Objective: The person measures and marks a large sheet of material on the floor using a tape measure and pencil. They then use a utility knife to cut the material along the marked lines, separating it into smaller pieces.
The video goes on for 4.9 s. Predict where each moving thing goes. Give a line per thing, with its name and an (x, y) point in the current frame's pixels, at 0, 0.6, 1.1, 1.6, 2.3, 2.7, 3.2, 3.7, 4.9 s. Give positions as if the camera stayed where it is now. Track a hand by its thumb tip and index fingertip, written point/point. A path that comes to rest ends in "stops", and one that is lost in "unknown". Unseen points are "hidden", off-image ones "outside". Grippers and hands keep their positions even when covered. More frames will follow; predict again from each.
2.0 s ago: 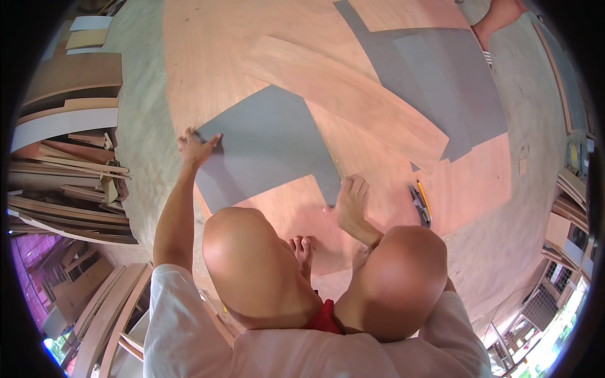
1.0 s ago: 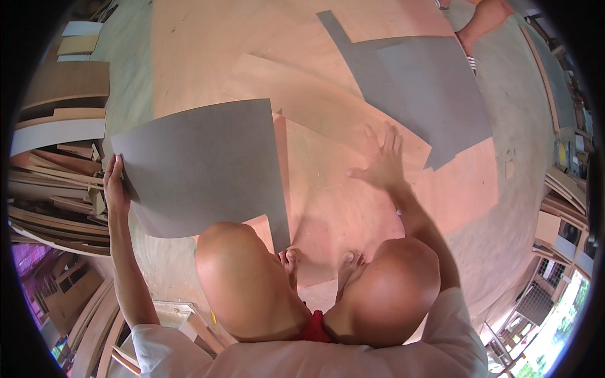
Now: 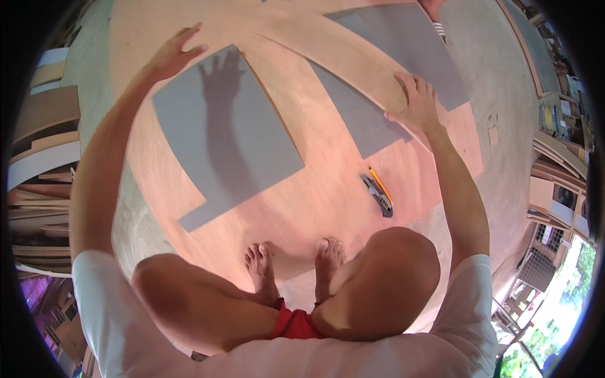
yellow tape measure: hidden (189, 255) (145, 267) (97, 209) (140, 181) (140, 156) (139, 148) (132, 138) (130, 138)
utility knife: (377, 195) (375, 197) (382, 196) (358, 117) (276, 139) (273, 84) (260, 77) (299, 66) (328, 72)
yellow pencil: (380, 184) (380, 184) (380, 184) (380, 184) (380, 184) (380, 184) (380, 184) (380, 184) (385, 217)
left hand: (208, 45)/(206, 29) (195, 257)/(178, 252) (152, 262)/(141, 257) (102, 213)/(86, 194) (144, 184)/(142, 173) (140, 162)/(140, 150) (137, 152)/(137, 144) (191, 96)/(186, 97) (194, 95)/(186, 97)
right hand: (395, 115)/(403, 81) (384, 205)/(394, 193) (394, 205)/(398, 199) (357, 125)/(369, 133) (274, 165)/(290, 123) (268, 95)/(273, 73) (260, 85)/(260, 67) (305, 79)/(304, 53) (383, 220)/(387, 215)

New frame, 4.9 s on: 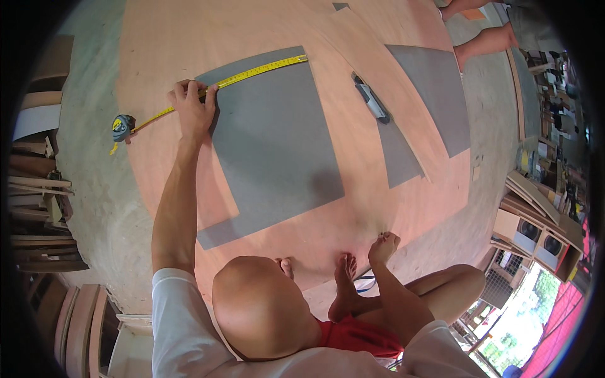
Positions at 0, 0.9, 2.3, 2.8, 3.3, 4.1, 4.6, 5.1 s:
yellow pencil: (386, 233) (333, 122) hidden (289, 64) (311, 51) (233, 52) (225, 58) (224, 59)
right hand: (382, 235)/(385, 231) (299, 95)/(314, 76) (312, 91)/(328, 73) (293, 69)/(300, 68) (303, 56)/(310, 60) (255, 31)/(249, 51) (235, 61)/(241, 63) (235, 67)/(244, 69)

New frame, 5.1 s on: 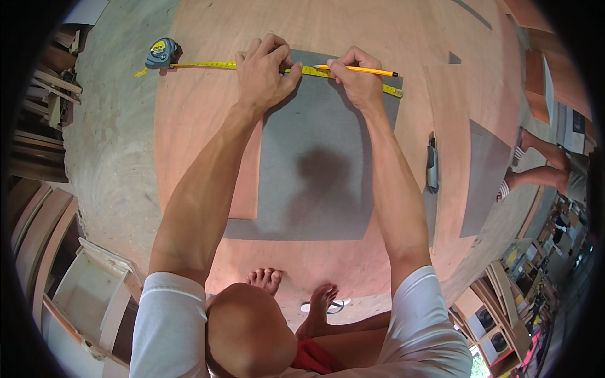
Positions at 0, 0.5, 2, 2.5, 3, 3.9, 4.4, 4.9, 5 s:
yellow tape measure: (163, 54) (163, 52) (167, 53) (168, 73) (173, 174) (177, 202) (171, 197) (167, 194) (165, 199)
yellow pencil: (357, 69) (356, 68) (393, 86) (400, 138) (388, 193) (379, 215) stops
left hand: (298, 65)/(286, 65) (297, 64)/(286, 63) (299, 61)/(287, 54) (220, 89)/(215, 77) (194, 188)/(212, 172) (229, 217)/(226, 200) (260, 220)/(252, 208) (238, 218)/(242, 213) (234, 217)/(239, 213)
right hand: (329, 60)/(338, 69) (329, 60)/(336, 68) (390, 86)/(396, 78) (379, 145)/(377, 147) (365, 201)/(367, 196) (360, 213)/(365, 210) stops

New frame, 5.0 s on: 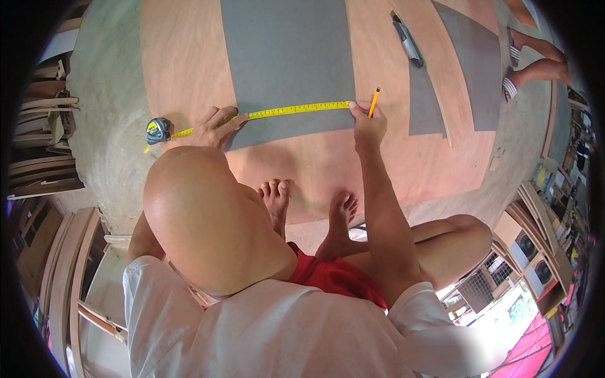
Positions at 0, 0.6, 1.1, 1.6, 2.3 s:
yellow pencil: (373, 102) (376, 100) (304, 106) stops
left hand: (227, 133)/(229, 126) (256, 163)/(256, 155) (282, 193)/(284, 184) (281, 184)/(284, 174) (237, 133)/(247, 120)
right hand: (352, 104)/(356, 103) (360, 100)/(364, 101) (285, 103)/(291, 107) stops

